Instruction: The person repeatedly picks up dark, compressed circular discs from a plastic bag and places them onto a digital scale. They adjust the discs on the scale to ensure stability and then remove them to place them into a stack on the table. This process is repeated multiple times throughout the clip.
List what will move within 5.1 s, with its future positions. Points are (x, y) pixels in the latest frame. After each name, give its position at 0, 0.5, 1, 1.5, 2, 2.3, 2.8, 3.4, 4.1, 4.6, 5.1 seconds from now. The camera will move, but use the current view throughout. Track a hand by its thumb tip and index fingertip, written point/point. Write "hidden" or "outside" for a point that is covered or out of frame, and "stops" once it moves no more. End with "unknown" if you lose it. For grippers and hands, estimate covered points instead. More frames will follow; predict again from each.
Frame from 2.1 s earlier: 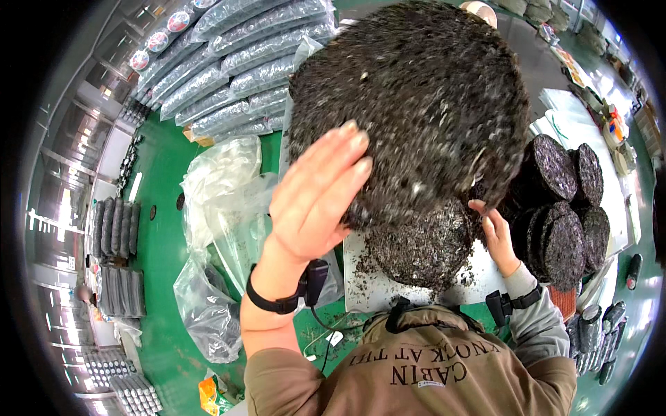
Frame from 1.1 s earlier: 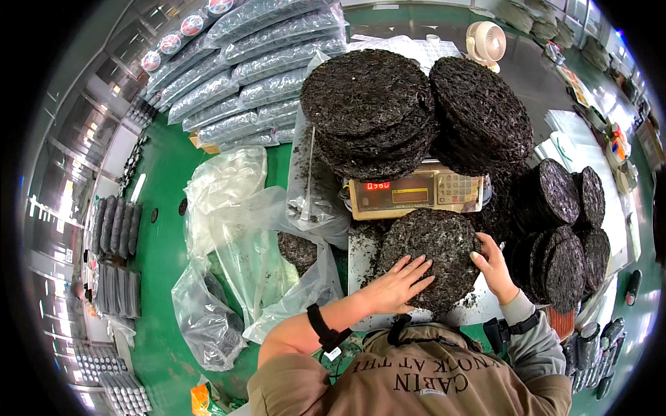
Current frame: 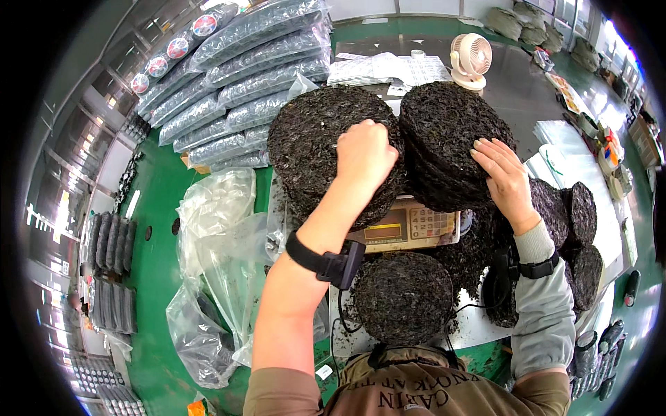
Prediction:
dark round seaweed disc: (403, 296) (403, 296) (403, 296) (403, 296) (403, 296) (403, 296) (403, 296) (414, 297) (408, 278) (407, 298) (406, 279)
left hand: (383, 148)/(378, 146) (307, 118)/(304, 116) (316, 133)/(316, 126) (263, 84)/(262, 85) (251, 75)/(246, 54) (260, 166)/(271, 153) (386, 345)/(408, 314) (383, 342)/(402, 308) (363, 316)/(364, 299) (363, 296)/(360, 278) (363, 287)/(332, 244)
right hand: (492, 169)/(477, 152) (495, 172)/(478, 151) (497, 173)/(477, 152) (503, 177)/(482, 154) (505, 182)/(485, 156) (505, 201)/(503, 168) (449, 295)/(457, 268) (462, 279)/(459, 267) (465, 278)/(459, 265) (454, 290)/(455, 271) (475, 279)/(478, 252)

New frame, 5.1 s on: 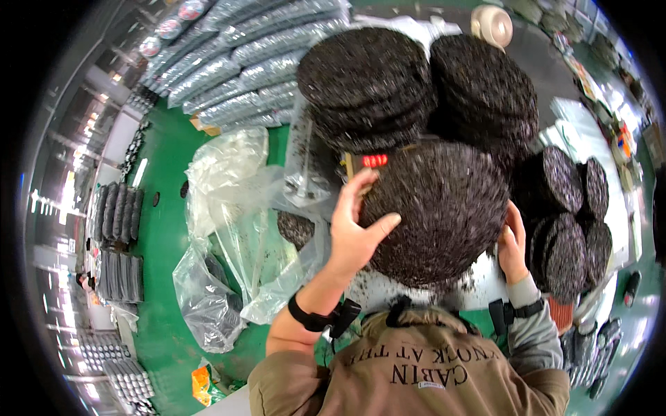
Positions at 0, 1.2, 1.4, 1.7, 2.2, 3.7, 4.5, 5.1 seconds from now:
dark round seaweed disc: (435, 212) (357, 51) stops
loose clump of dried seaweed: hidden hidden hidden hidden hidden hidden (550, 89) (479, 71)
left hand: (394, 214)/(361, 169) (409, 292)/(429, 261) (411, 291)/(428, 261) (402, 282)/(418, 265) (376, 275)/(398, 264) (406, 274)/(413, 270) (410, 268)/(415, 266) (416, 265)/(420, 262)
right hand: (498, 225)/(500, 198) (467, 239)/(468, 220) (466, 236)/(468, 217) (475, 226)/(474, 212) (443, 295)/(443, 295) (490, 135)/(482, 133) (554, 77)/(556, 64) (511, 31)/(505, 14)

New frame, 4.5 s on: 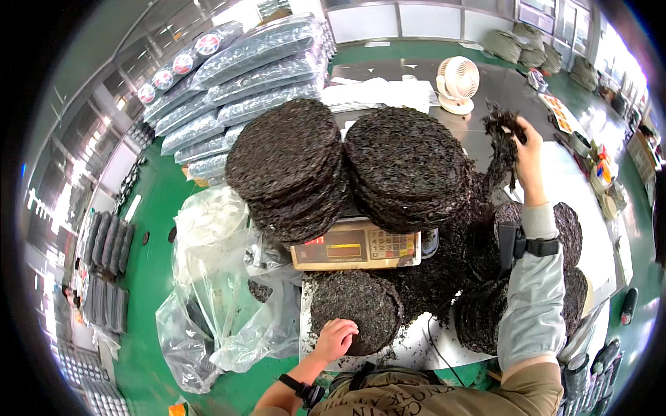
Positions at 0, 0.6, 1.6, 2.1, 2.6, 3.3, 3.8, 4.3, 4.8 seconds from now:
loose clump of dried seaweed: (502, 146) (414, 146) (414, 146) (414, 146) hidden hidden hidden hidden hidden
clear plastic bag: hidden hidden hidden hidden hidden (580, 300) (606, 311) (564, 390) outside
left hand: (351, 334)/(355, 333) (356, 332)/(361, 330) (352, 335)/(359, 333) (412, 393)/(418, 399) (460, 395)/(467, 394) (494, 400)/(493, 398) (524, 386)/(526, 380) (529, 405)/(536, 391) outside
right hand: (502, 133)/(505, 117) (439, 97)/(435, 78) (519, 192)/(513, 183) (568, 364)/(568, 360) (584, 345)/(583, 344) (586, 284)/(591, 282) (600, 321)/(600, 322) (558, 389)/(553, 390) outside

